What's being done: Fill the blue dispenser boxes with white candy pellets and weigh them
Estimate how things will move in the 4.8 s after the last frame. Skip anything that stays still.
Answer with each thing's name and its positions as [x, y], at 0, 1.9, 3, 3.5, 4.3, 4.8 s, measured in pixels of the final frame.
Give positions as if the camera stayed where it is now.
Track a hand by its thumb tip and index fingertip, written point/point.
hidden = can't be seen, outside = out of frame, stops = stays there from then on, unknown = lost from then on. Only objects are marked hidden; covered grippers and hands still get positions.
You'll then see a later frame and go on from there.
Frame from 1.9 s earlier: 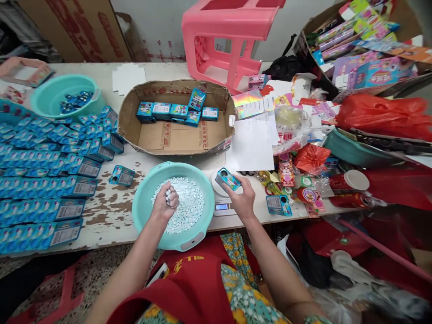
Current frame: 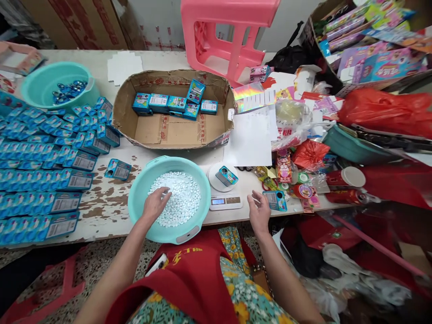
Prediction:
blue dispenser box: [226, 176] hidden hidden [96, 187] [91, 188] [91, 188]
blue dispenser box: [275, 201] [275, 201] [275, 201] [279, 203] [196, 190] [196, 190]
left hand: [171, 193]/[170, 191] [141, 216]/[145, 218] unknown

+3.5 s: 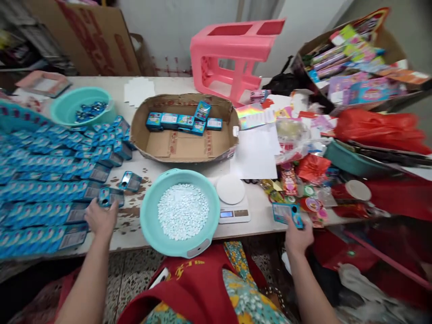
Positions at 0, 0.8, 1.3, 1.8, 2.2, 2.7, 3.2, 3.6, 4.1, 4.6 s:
blue dispenser box: [288, 215] [207, 200] [207, 201] [197, 205] [191, 213] [190, 207] [189, 208] [189, 208] [208, 197] [207, 197]
left hand: [116, 200]/[103, 199] [180, 220]/[172, 211] [206, 218]/[205, 218] [173, 194]/[177, 199] [172, 190]/[175, 197] [171, 185]/[174, 193] [172, 186]/[176, 191] [176, 187]/[179, 191] [196, 192]/[193, 187] unknown
right hand: [286, 212]/[296, 216] [209, 202]/[215, 198] [209, 201]/[216, 197] [195, 210]/[198, 201] [187, 217]/[189, 207] [186, 215]/[188, 204] [185, 213]/[186, 202] [185, 215]/[186, 204] [207, 201]/[213, 194] [206, 201]/[211, 194]

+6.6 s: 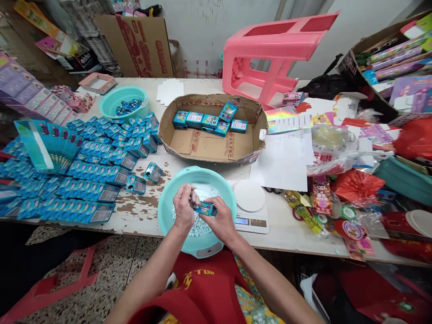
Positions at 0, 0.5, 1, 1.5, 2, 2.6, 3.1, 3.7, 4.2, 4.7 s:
blue dispenser box: [204, 208] [213, 208] [212, 207] [203, 208] [210, 210] [255, 193] stops
blue dispenser box: [210, 121] [210, 121] [210, 121] [210, 121] [210, 121] [210, 121] [221, 128] [212, 140] [280, 224] [296, 220]
left hand: [190, 186]/[195, 190] [199, 219]/[194, 213] [195, 206]/[195, 210] [186, 187]/[189, 197] [194, 207]/[192, 204] [219, 126]/[214, 117] [225, 130]/[216, 121] [208, 140]/[208, 137] [220, 217]/[221, 216] [208, 232]/[201, 235]
right hand: [203, 214]/[203, 204] [212, 214]/[216, 204] [210, 212]/[214, 202] [200, 212]/[203, 203] [212, 217]/[215, 203] [259, 195]/[268, 184] [293, 210]/[296, 207] [272, 195]/[273, 187] [279, 219]/[287, 214] [291, 215]/[319, 216]

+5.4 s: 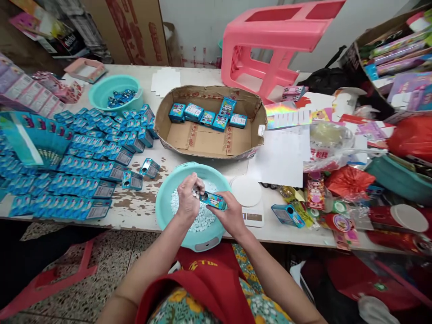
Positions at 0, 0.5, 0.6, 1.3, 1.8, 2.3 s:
blue dispenser box: [213, 200] [208, 199] [213, 199] [253, 191] stops
left hand: [194, 174]/[197, 186] [194, 173]/[197, 182] [192, 172]/[194, 181] [191, 193]/[191, 191] [205, 193]/[205, 190] [254, 186]/[260, 190]
right hand: [208, 205]/[213, 195] [205, 205]/[209, 195] [210, 206]/[216, 196] [269, 201]/[276, 195] [271, 222]/[273, 219] [275, 229]/[276, 225]

